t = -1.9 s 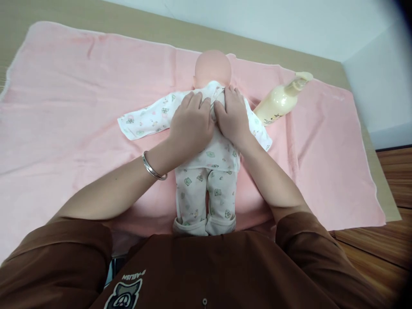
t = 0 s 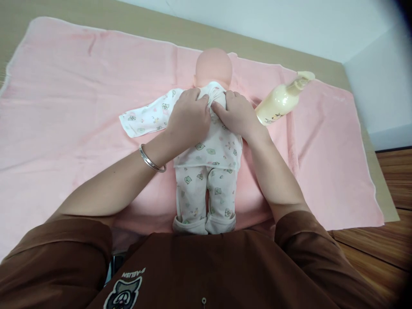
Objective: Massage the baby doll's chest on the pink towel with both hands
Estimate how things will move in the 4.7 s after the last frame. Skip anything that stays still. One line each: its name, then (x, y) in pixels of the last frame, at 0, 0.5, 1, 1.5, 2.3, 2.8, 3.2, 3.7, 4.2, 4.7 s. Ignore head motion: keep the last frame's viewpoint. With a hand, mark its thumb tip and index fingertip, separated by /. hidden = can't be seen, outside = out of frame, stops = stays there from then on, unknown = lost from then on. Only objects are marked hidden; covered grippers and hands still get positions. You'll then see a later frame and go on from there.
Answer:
left hand: (215, 104)/(210, 112) (210, 98)/(206, 99) (206, 93)/(198, 106) (215, 102)/(209, 110) (208, 103)/(205, 108) (216, 115)/(214, 104) (205, 97)/(198, 105) (210, 100)/(203, 93) (200, 100)/(202, 96) (196, 96)/(204, 97)
right hand: (212, 100)/(221, 103) (214, 103)/(215, 106) (211, 108)/(214, 109) (217, 100)/(222, 95) (215, 105)/(221, 96) (224, 95)/(222, 105) (212, 110)/(216, 102) (213, 98)/(221, 103) (214, 96)/(221, 101) (213, 111)/(214, 90)

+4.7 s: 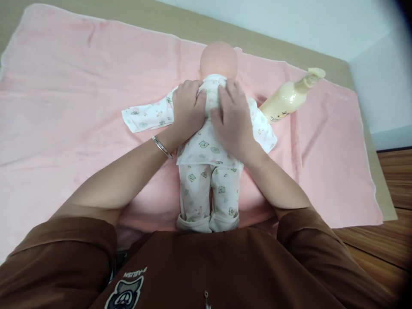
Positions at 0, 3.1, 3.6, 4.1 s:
right hand: (219, 108)/(220, 86) (216, 107)/(210, 86) (349, 40)/(346, 13) (325, 36)/(286, 68)

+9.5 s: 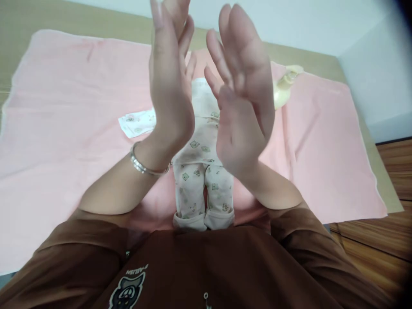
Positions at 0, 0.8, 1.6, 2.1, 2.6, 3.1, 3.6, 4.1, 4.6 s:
left hand: (128, 29)/outside (198, 97)/(197, 92) (203, 99)/(200, 91) (200, 97)/(199, 101) (204, 95)/(199, 100) (207, 109)/(202, 98) (204, 103)/(201, 90) (201, 97)/(196, 93) (204, 110)/(202, 92)

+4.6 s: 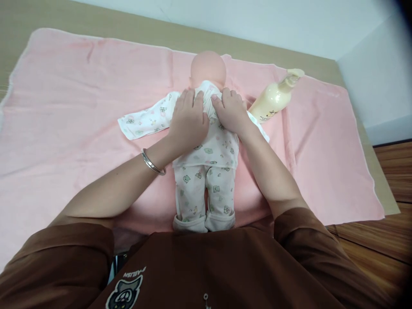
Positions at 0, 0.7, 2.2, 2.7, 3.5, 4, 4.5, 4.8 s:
left hand: (206, 112)/(204, 94) (203, 114)/(207, 96) (204, 109)/(204, 96) (203, 103)/(200, 93) (203, 103)/(195, 92) (206, 108)/(202, 91) unknown
right hand: (213, 94)/(219, 99) (213, 98)/(219, 90) (212, 106)/(218, 92) (209, 109)/(213, 96) (209, 100)/(217, 101) (209, 100)/(217, 100) (204, 118)/(213, 94) (218, 98)/(216, 100)

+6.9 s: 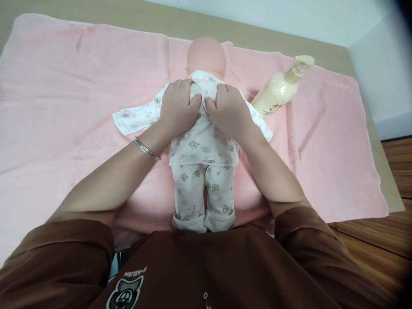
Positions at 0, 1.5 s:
right hand: (208, 96)/(214, 98) (213, 94)/(208, 66)

